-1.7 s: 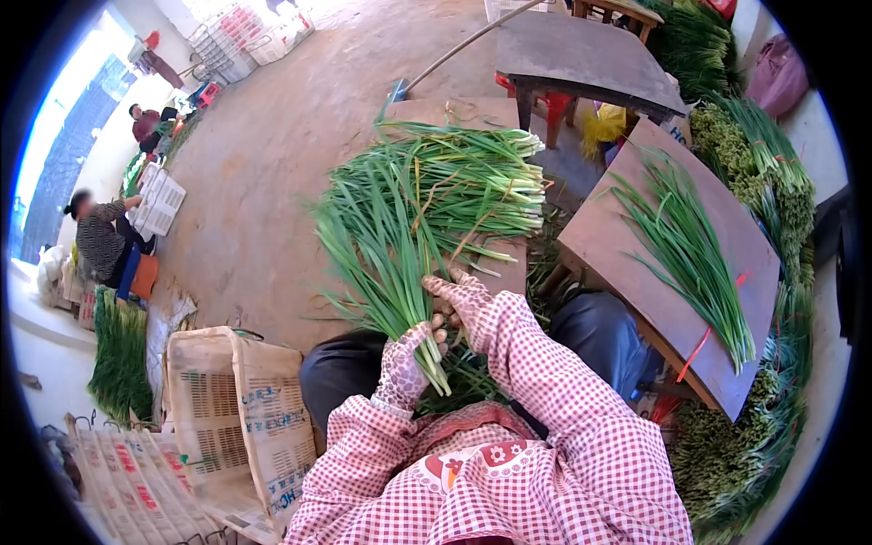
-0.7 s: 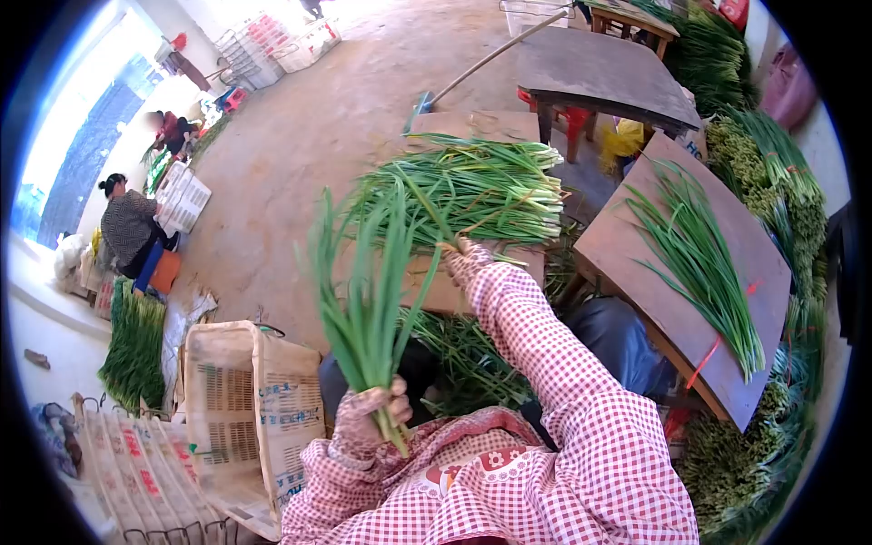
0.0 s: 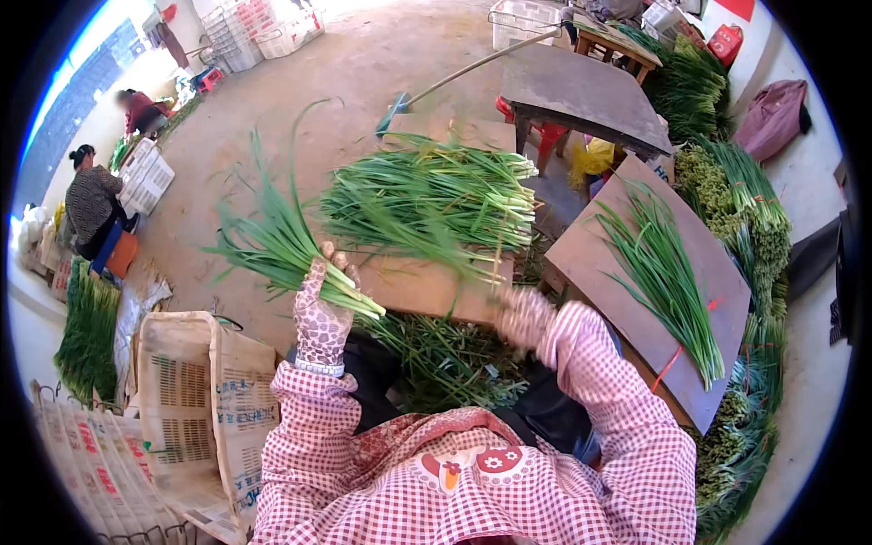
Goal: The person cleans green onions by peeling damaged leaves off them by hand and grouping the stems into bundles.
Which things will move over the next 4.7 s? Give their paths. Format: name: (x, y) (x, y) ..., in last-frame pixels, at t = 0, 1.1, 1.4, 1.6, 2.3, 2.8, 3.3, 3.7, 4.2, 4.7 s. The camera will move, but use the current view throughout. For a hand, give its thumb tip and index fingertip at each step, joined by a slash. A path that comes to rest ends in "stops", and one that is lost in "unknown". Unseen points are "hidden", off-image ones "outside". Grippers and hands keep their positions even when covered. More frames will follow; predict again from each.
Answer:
bunch of green onions: (286, 253) (380, 305) (379, 306) (383, 306) (342, 282) (340, 277) (319, 281) (339, 292) (386, 285) (371, 287)
left hand: (317, 264)/(324, 250) (413, 309)/(429, 305) (410, 310)/(423, 305) (415, 309)/(429, 302) (392, 293)/(391, 284) (380, 287)/(384, 281) (372, 291)/(373, 282) (393, 304)/(395, 292) (426, 313)/(428, 299) (418, 309)/(423, 301)
right hand: (485, 291)/(478, 300) (435, 328)/(448, 315) (453, 329)/(450, 325) (445, 332)/(445, 326) (459, 316)/(464, 312) (475, 262)/(476, 244) (469, 239)/(475, 225) (491, 254)/(485, 266) (450, 338)/(458, 326) (437, 306)/(438, 305)

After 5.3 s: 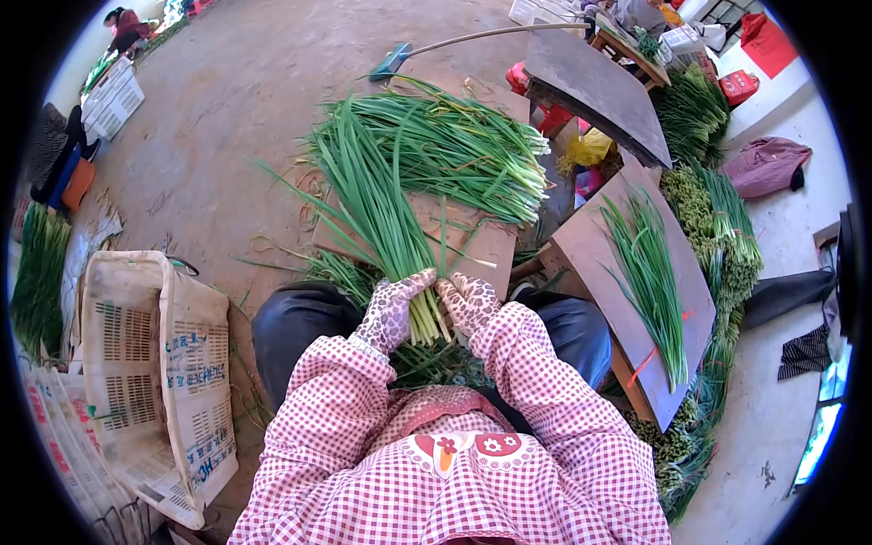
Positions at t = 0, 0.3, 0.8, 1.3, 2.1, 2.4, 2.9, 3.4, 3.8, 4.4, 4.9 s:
bunch of green onions: (387, 229) (377, 228) (331, 212) (382, 223) (334, 231) (363, 224) (308, 202) (342, 182) (316, 188) (348, 211) (402, 219)
left hand: (426, 276)/(429, 277) (420, 275)/(430, 271) (385, 249)/(395, 237) (429, 270)/(435, 258) (394, 251)/(387, 240) (421, 267)/(421, 256) (396, 242)/(388, 220) (431, 237)/(420, 222) (425, 236)/(414, 218) (427, 248)/(421, 230) (450, 270)/(451, 267)
right hand: (439, 283)/(438, 289) (447, 275)/(441, 277) (492, 333)/(500, 304) (436, 285)/(433, 286) (467, 266)/(471, 251) (421, 287)/(422, 276) (433, 300)/(429, 278) (529, 179)/(531, 171) (565, 148)/(564, 139) (547, 187)/(542, 180) (459, 305)/(461, 292)

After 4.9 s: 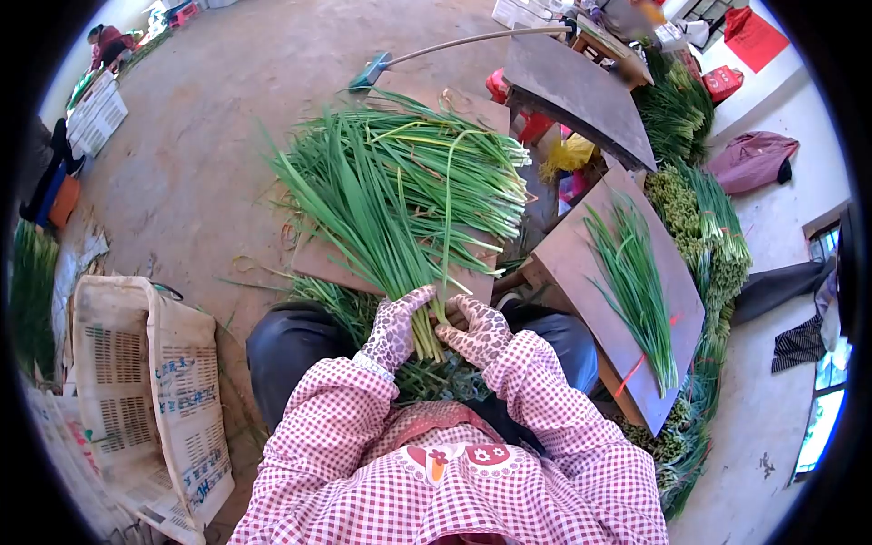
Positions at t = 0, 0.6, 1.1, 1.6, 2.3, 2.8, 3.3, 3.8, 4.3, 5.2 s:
bunch of green onions: (379, 243) (308, 258) (139, 314) (299, 239) (313, 255) (282, 257) (272, 249) (300, 250) (333, 241) (340, 234)
left hand: (429, 293)/(430, 289) (371, 284)/(373, 265) (186, 283)/(179, 266) (362, 267)/(358, 246) (375, 268)/(372, 258) (360, 263)/(358, 251) (355, 262)/(345, 246) (364, 270)/(358, 250) (398, 281)/(392, 270) (400, 272)/(395, 256)
right hand: (439, 328)/(441, 314) (425, 275)/(419, 272) (476, 376)/(473, 361) (495, 227)/(505, 224) (457, 279)/(465, 260) (556, 155)/(568, 141) outside (519, 206)/(516, 220) (456, 260)/(460, 254) (487, 271)/(483, 273)

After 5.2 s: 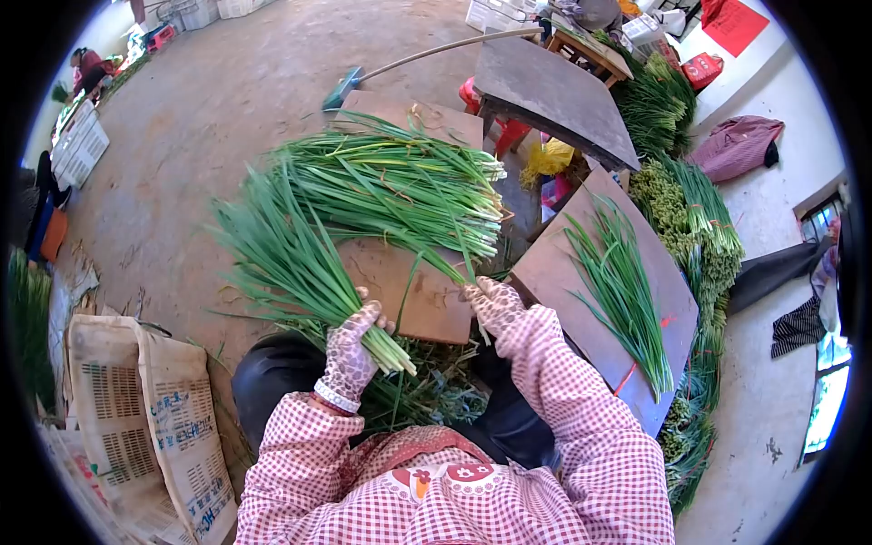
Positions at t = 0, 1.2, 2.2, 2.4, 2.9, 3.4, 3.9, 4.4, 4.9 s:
bunch of green onions: (308, 272) (309, 273) (305, 268) (273, 270) (289, 257) (246, 319) (303, 319) (310, 301) (212, 300)
left hand: (371, 307)/(365, 291) (354, 317)/(370, 303) (373, 310)/(379, 309) (334, 294)/(342, 293) (351, 299)/(359, 293) (331, 342)/(321, 331) (352, 345)/(355, 338) (376, 354)/(368, 336) (307, 335)/(297, 315)
right hand: (465, 294)/(462, 296) (426, 329)/(430, 304) (456, 335)/(463, 314) (467, 347)/(476, 334) (445, 326)/(439, 323) (415, 345)/(412, 322) (410, 379)/(404, 356) (395, 374)/(391, 361) (426, 381)/(433, 360)

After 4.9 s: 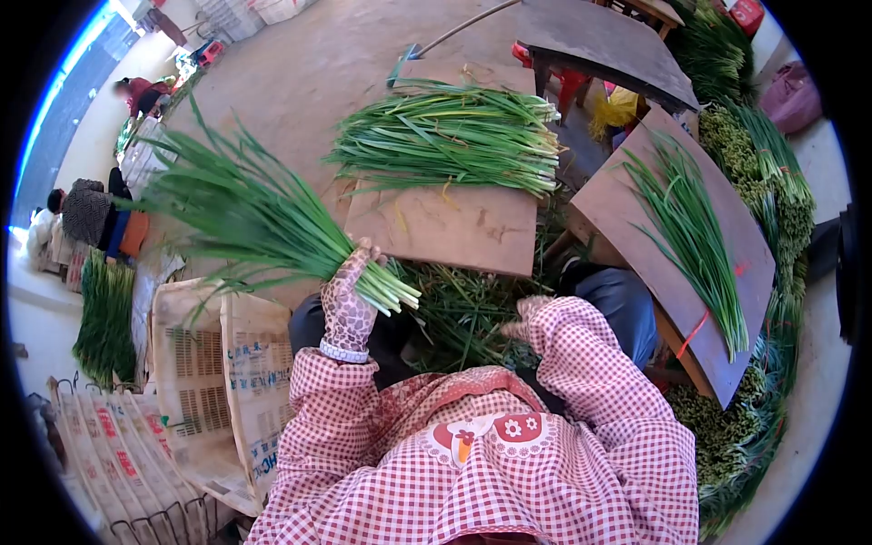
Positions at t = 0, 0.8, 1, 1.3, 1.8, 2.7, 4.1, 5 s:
bunch of green onions: (279, 226) (410, 225) (423, 233) (435, 226) (431, 213) (606, 390) (688, 237) (692, 228)
left hand: (363, 254)/(356, 239) (453, 232)/(461, 222) (475, 243)/(478, 231) (484, 244)/(484, 234) (496, 247)/(509, 233) (434, 221)/(440, 208) (504, 281)/(507, 279) (453, 209)/(454, 201)
right hand: (487, 314)/(496, 295) (584, 261)/(574, 246) (549, 255)/(548, 239) (528, 248)/(532, 234) (486, 282)/(483, 235) (659, 398)/(669, 345) (731, 327)/(752, 292) (569, 206)/(568, 178)

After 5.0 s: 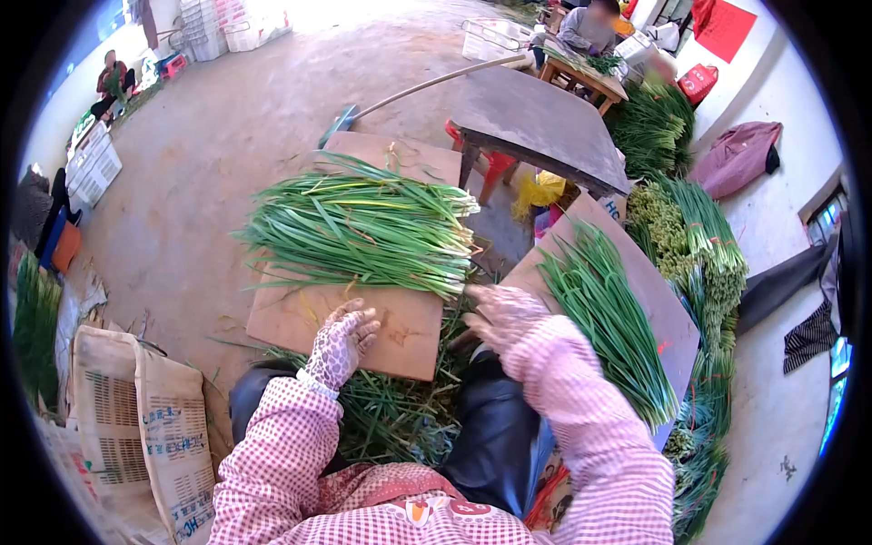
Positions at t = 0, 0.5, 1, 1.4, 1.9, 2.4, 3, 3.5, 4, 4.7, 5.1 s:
bunch of green onions: (375, 256) (348, 260) (354, 229) (343, 291) (343, 289) (359, 257) (367, 297) (375, 315) (394, 303) (393, 311) (380, 310)
left hand: (357, 314)/(359, 303) (324, 318)/(331, 307) (344, 326)/(354, 318) (363, 323)/(384, 320) (357, 319)/(381, 317) (354, 344)/(362, 337) (347, 325)/(325, 294) (290, 256)/(285, 245) (296, 330)/(296, 311) (370, 368)/(358, 357) (345, 374)/(339, 352)
right hand: (475, 320)/(478, 288) (425, 305)/(438, 293) (445, 248)/(440, 262) (410, 334)/(416, 338) (387, 349)/(402, 328) (419, 296)/(426, 289) (431, 377)/(431, 369) (430, 395)/(429, 389) (433, 399)/(429, 393) (426, 393)/(422, 390) (410, 389)/(414, 368)

